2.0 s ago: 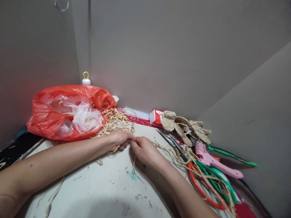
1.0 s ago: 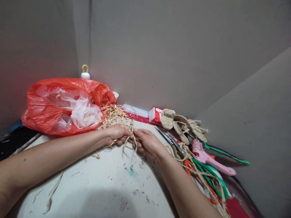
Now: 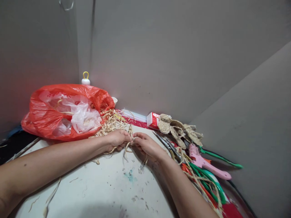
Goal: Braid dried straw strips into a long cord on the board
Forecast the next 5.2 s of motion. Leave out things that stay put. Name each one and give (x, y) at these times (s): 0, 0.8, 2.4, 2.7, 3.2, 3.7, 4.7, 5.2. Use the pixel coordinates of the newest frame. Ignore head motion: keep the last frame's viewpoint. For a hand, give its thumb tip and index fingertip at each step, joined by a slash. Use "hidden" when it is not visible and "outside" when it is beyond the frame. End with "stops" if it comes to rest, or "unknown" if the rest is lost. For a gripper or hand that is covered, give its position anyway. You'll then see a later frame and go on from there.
red plastic bag: (67, 112) (67, 112) (67, 112) (75, 111) (74, 115) (73, 116) (71, 108) (70, 107)
left hand: (133, 140)/(132, 141) (134, 141)/(129, 143) (99, 133)/(104, 129) (109, 121)/(105, 125) (96, 93)/(87, 101) (88, 100)/(85, 101) (90, 124)/(98, 121) (107, 106)/(105, 104)
right hand: (133, 141)/(132, 140) (130, 138)/(136, 144) (134, 137)/(141, 140) stops

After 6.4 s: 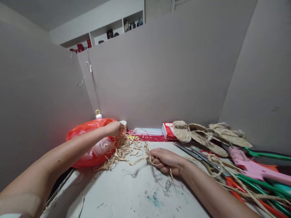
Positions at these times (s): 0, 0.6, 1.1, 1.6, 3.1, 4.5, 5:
dried straw strip: hidden (125, 119) (106, 123) (107, 178) (72, 133) hidden hidden
left hand: (121, 131)/(123, 132) (124, 119)/(123, 123) (107, 117)/(108, 118) (101, 168)/(107, 173) (103, 133)/(110, 133) unknown

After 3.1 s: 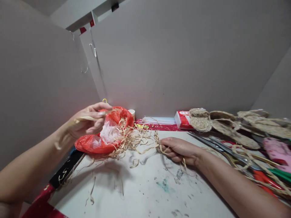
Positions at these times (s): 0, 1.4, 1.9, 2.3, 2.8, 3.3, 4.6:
dried straw strip: (80, 120) hidden hidden hidden (146, 164) (154, 158) (150, 153)
right hand: (157, 145)/(166, 147) (157, 145)/(166, 147) (157, 145)/(167, 147) (157, 144)/(167, 147) (156, 143)/(166, 148) (155, 144)/(167, 150) (156, 148)/(162, 153)

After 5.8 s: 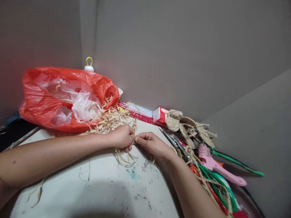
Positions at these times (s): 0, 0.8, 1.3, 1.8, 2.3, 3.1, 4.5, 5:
left hand: (134, 140)/(134, 144) (132, 139)/(131, 143) (137, 147)/(137, 151) (134, 137)/(134, 142) (137, 136)/(136, 138) (136, 134)/(135, 141) (140, 133)/(133, 135) (139, 135)/(139, 139)
right hand: (133, 139)/(138, 146) (133, 135)/(142, 144) (132, 138)/(135, 145) (136, 135)/(140, 141) (136, 135)/(142, 142) (135, 138)/(136, 143) (138, 139)/(136, 147) (125, 174)/(123, 180)

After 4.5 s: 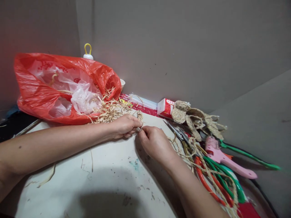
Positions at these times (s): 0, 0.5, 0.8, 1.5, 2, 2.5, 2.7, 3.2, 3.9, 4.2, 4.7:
braided straw cord: (140, 126) (140, 128) (140, 126) (139, 126) (139, 125) (143, 123) (143, 122) stops
pile of loose straw strips: (111, 111) (111, 111) (111, 111) (111, 111) (111, 111) (111, 111) (106, 115) (108, 108) (115, 90) (108, 100) (115, 103)
left hand: (143, 125)/(136, 127) (143, 127)/(142, 131) (143, 128)/(141, 131) (143, 131)/(141, 133) (136, 124)/(136, 130) (124, 98)/(121, 102) (118, 102)/(118, 104) (120, 70)/(118, 78) (111, 54)/(110, 65) (83, 79)/(93, 83) (117, 85)/(117, 89)
right hand: (141, 131)/(139, 139) (128, 166)/(126, 172) (151, 119)/(152, 130) (139, 127)/(143, 134) (140, 126)/(149, 132) (145, 122)/(153, 129) (146, 122)/(153, 129) (145, 123)/(153, 129) stops

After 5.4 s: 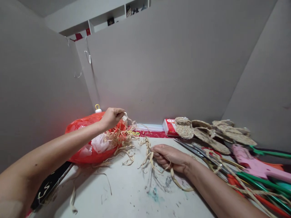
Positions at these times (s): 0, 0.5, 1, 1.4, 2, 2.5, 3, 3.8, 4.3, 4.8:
dried straw strip: (126, 117) (128, 153) (131, 160) (137, 151) (136, 171) (138, 175) (136, 167) (143, 164) hidden hidden
left hand: (122, 116)/(125, 117) (131, 146)/(135, 151) (131, 158)/(131, 159) (141, 145)/(142, 150) (150, 153)/(148, 154) (149, 152)/(147, 152) (151, 153)/(149, 150) (153, 153)/(154, 155) (151, 156)/(151, 155) (149, 155)/(147, 157)

